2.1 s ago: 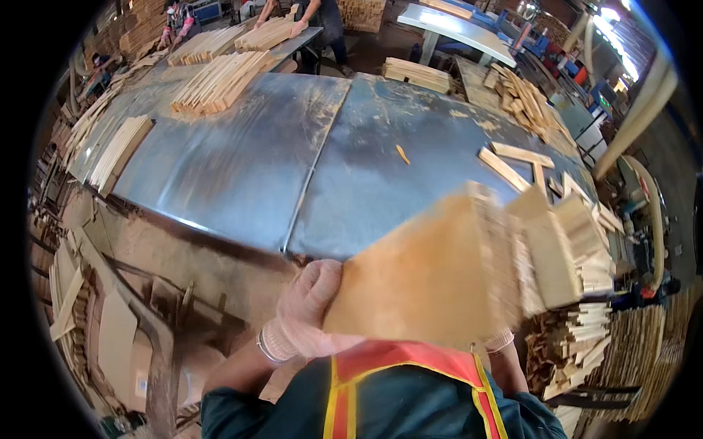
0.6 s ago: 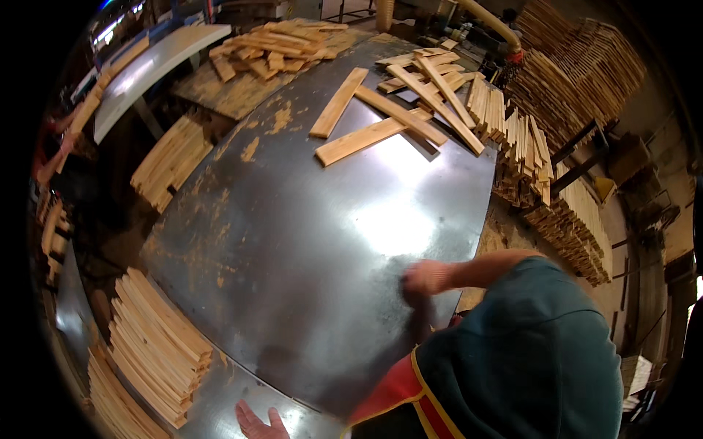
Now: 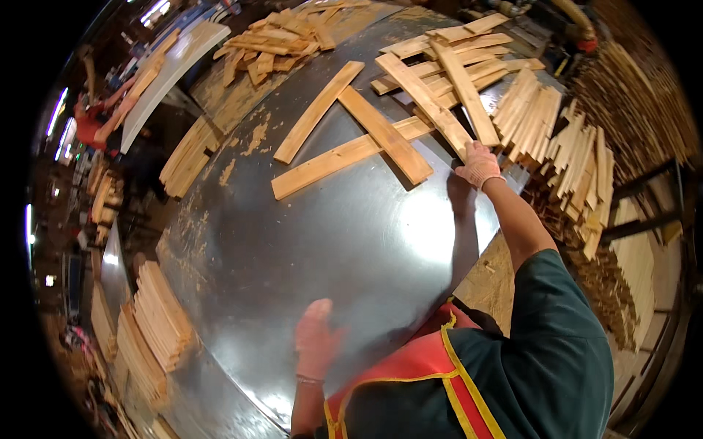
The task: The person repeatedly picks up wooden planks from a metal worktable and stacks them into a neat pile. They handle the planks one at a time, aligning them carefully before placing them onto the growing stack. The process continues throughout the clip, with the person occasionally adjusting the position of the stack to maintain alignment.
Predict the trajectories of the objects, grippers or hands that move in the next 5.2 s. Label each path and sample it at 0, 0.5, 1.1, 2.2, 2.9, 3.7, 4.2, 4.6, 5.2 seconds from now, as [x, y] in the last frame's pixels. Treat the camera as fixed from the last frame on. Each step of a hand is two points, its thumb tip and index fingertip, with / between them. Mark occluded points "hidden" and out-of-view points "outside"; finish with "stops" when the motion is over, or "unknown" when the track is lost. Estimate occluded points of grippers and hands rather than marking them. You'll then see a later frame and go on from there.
wooden plank: [426, 104] [415, 161] [333, 257] [343, 223] [345, 225] [369, 211] [379, 200] [363, 239] [301, 311]
wooden plank: [384, 134] [384, 134] [364, 193] [368, 173] [382, 147] [569, 130] hidden hidden hidden
wooden plank: [464, 90] [464, 90] [464, 90] [464, 90] [464, 90] [464, 90] [464, 90] [399, 212] [314, 306]
left hand: [340, 329]/[322, 303] [395, 234]/[395, 225] [350, 273]/[343, 262] [368, 253]/[355, 253] [364, 248]/[350, 246] [388, 218]/[368, 214] [399, 210]/[376, 209] [386, 252]/[367, 251] [343, 325]/[303, 329]
right hand: [459, 172]/[466, 148] [438, 206]/[419, 188] [428, 232]/[417, 217] [426, 180]/[405, 194] [440, 195]/[420, 189] [561, 148]/[565, 151] [553, 141]/[550, 137] [436, 241]/[427, 214] [396, 108]/[405, 102]

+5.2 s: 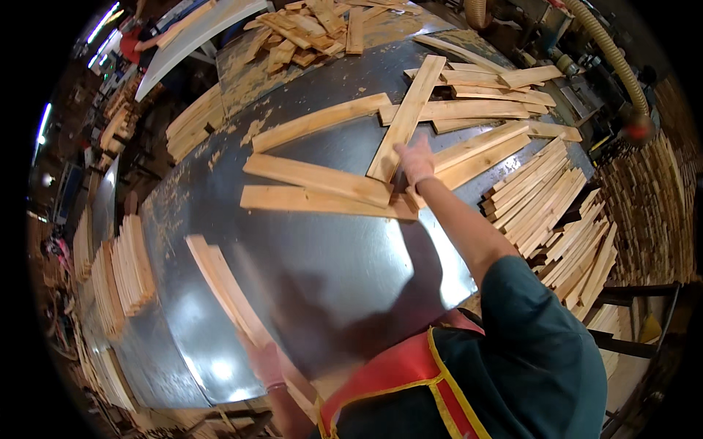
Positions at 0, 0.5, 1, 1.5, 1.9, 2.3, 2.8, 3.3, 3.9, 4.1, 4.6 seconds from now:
wooden plank: [239, 320] [244, 298] [244, 298] [244, 298] [244, 298] [244, 298] [244, 298] hidden hidden hidden hidden
wooden plank: [253, 318] [255, 295] [255, 295] [255, 295] [255, 295] [255, 295] [255, 295] hidden hidden hidden hidden
wooden plank: [408, 115] [415, 131] [490, 180] [518, 171] hidden hidden hidden hidden hidden hidden hidden
wooden plank: [475, 144] [475, 144] [475, 144] [475, 144] [473, 147] [452, 193] [336, 281] [249, 312] [259, 321] stops
wooden plank: [475, 166] [475, 166] [475, 166] [475, 166] [477, 166] [455, 203] [366, 270] [430, 222] [479, 165] [494, 171] [514, 179]
knotted wooden plank: hidden hidden hidden hidden hidden hidden hidden hidden [461, 126] [461, 126] [421, 139]
left hand: [273, 343]/[240, 333] [395, 231]/[376, 191] [452, 220]/[455, 194] [512, 194]/[496, 178] [473, 181]/[477, 142] [441, 211]/[442, 196] [353, 318]/[327, 291] [278, 344]/[248, 329] [452, 202]/[444, 188] [475, 203]/[466, 191] [405, 179]/[389, 157]
right hand: [394, 150]/[409, 144] [406, 179]/[411, 164] [523, 236]/[524, 223] [552, 234]/[552, 235] [558, 243]/[563, 239] [506, 207]/[499, 198] [362, 272]/[351, 252] [433, 212]/[429, 198] [506, 169]/[504, 155] [522, 171]/[518, 162] [513, 177]/[512, 173]

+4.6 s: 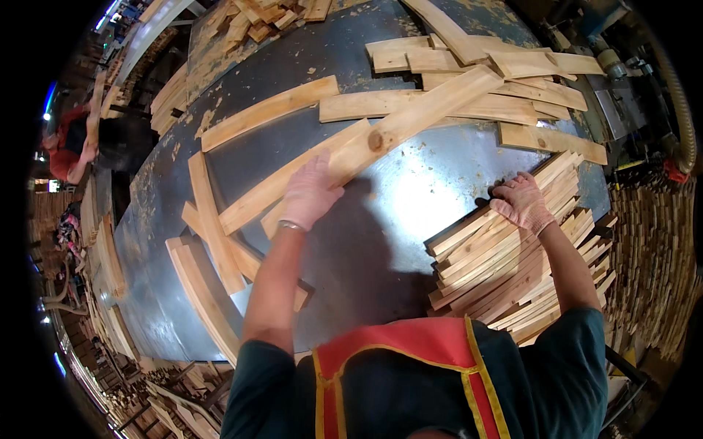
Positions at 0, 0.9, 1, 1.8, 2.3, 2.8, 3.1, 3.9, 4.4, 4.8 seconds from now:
knotted wooden plank: [324, 176] [206, 285] [222, 283] [321, 194] [274, 218] [198, 275] [213, 301] [210, 294] stops
wooden plank: hidden hidden hidden hidden [435, 85] [435, 85] [345, 141] [285, 209] [494, 194] [484, 197]
wooden plank: hidden hidden hidden [350, 162] [337, 157] [308, 193] [308, 193] [309, 177] [589, 244] [574, 226]
wooden plank: hidden hidden hidden hidden hidden hidden hidden [563, 154] [563, 154] [507, 146]
left hand: [341, 191]/[327, 162] [248, 321]/[245, 303] [259, 321]/[257, 302] [350, 236]/[313, 206] [291, 230]/[310, 213] [234, 311]/[215, 300] [236, 336]/[213, 326] [324, 283]/[317, 237] [471, 214]/[473, 202] [448, 189]/[432, 138]
right hand: [492, 204]/[497, 195] [504, 186]/[510, 186] [500, 187]/[505, 185] [405, 163]/[386, 144] [361, 146]/[367, 129] [385, 190]/[386, 159] [375, 144]/[353, 115] [310, 235]/[340, 187] [575, 261]/[572, 251] [563, 247]/[558, 236]

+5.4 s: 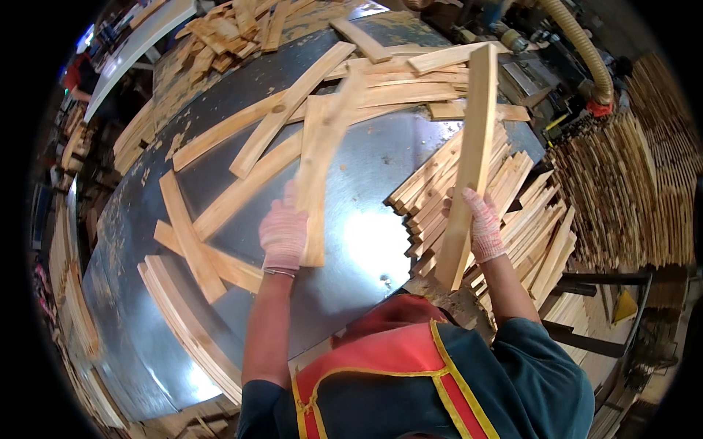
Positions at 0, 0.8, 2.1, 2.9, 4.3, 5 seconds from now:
short wooden plank: [190, 236] [190, 236] [190, 236] [151, 334] [399, 179] hidden
long wooden plank: [250, 183] [250, 183] [250, 183] [188, 218] hidden hidden
wooden plank: [472, 167] [476, 150] [186, 327] hidden hidden hidden
wooden plank: [328, 140] [402, 167] [402, 167] hidden hidden hidden
wooden plank: [314, 192] [295, 193] [182, 335] hidden hidden hidden
wooden plank: hidden hidden [309, 153] [309, 153] [309, 153] [229, 280]
wooden plank: hidden hidden [344, 161] [344, 161] [344, 161] [324, 209]
left hand: [306, 216]/[287, 184] [309, 215]/[282, 194] [224, 351]/[192, 347] [181, 376]/[173, 358] [392, 180]/[386, 163] [253, 320]/[246, 313]
right hand: [467, 189]/[462, 183] [476, 167]/[464, 167] [224, 248]/[222, 236] [177, 213]/[172, 233] [428, 213]/[422, 199] [331, 181]/[333, 175]

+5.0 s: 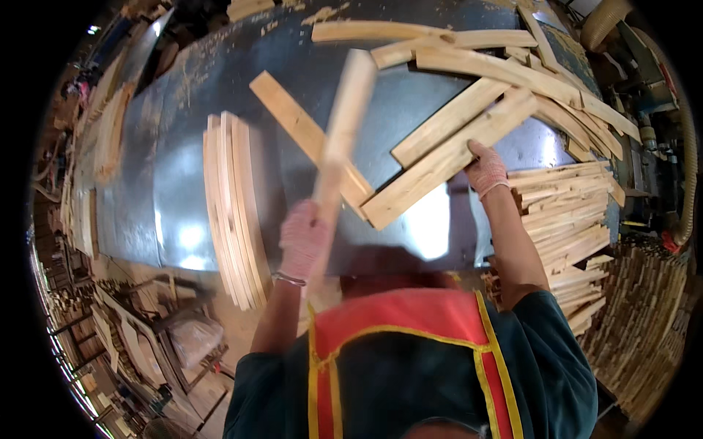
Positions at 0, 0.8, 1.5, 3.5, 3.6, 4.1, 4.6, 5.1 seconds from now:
long wooden plank: [313, 145] [313, 145] [295, 148] [341, 139] [340, 144] hidden hidden hidden
wooden plank: [335, 165] [246, 206] hidden hidden hidden hidden hidden hidden
wooden plank: [450, 157] [302, 171] [257, 208] hidden hidden hidden hidden hidden
long wooden plank: [500, 69] [500, 69] [329, 117] [275, 198] [275, 198] hidden hidden hidden
wooden plank: [450, 119] [450, 119] [450, 119] [411, 157] [396, 163] [342, 171] hidden hidden
stack of wooden planks: [233, 209] [233, 209] [233, 209] [233, 209] [233, 209] [243, 223] [262, 214] [205, 169]
left hand: [324, 217]/[318, 206] [306, 228]/[297, 218] [331, 157]/[298, 142] [339, 228]/[325, 200] [342, 229]/[324, 199] [220, 244]/[209, 241] [233, 226]/[237, 233] [203, 185]/[195, 178]
right hand: [470, 137]/[472, 133] [398, 128]/[408, 100] [389, 168]/[377, 146] [382, 153]/[384, 149] [365, 165]/[368, 160] [278, 213]/[289, 200] [285, 177]/[307, 161] [245, 138]/[261, 110]

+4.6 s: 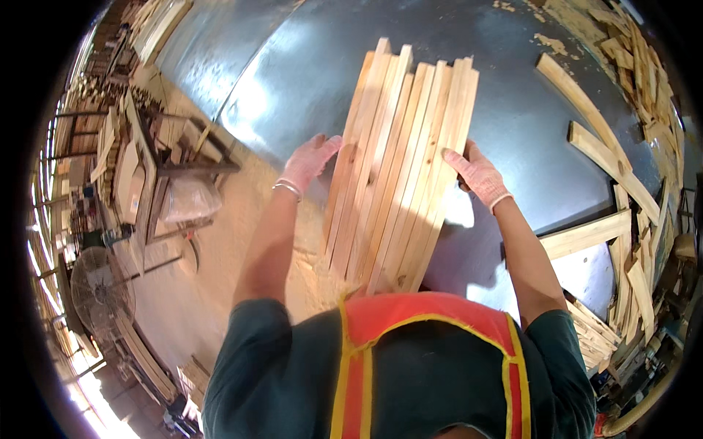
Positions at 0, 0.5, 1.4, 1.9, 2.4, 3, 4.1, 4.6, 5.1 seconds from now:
stack of wooden planks: [398, 170] [438, 100] [348, 123] [320, 99] [409, 106] [409, 106] hidden hidden hidden
wooden plank: [580, 236] [580, 236] [580, 236] [580, 236] [559, 216] [519, 180] hidden hidden hidden
wooden plank: hidden [624, 284] [624, 284] [624, 284] [624, 284] [613, 254] hidden hidden hidden
left hand: [345, 147]/[336, 151] [375, 94]/[362, 75] [318, 107]/[322, 99] [273, 96]/[277, 96] [456, 192]/[472, 145] [496, 204]/[494, 191] [457, 163]/[466, 134] [613, 170]/[629, 143] [610, 181]/[624, 155]
right hand: [442, 154]/[457, 151] [482, 112]/[497, 93] [416, 148]/[439, 147] [308, 136]/[345, 121] [557, 226]/[568, 234] [597, 250]/[597, 239] [637, 309]/[634, 309] [646, 313]/[642, 312] [646, 311]/[643, 311]

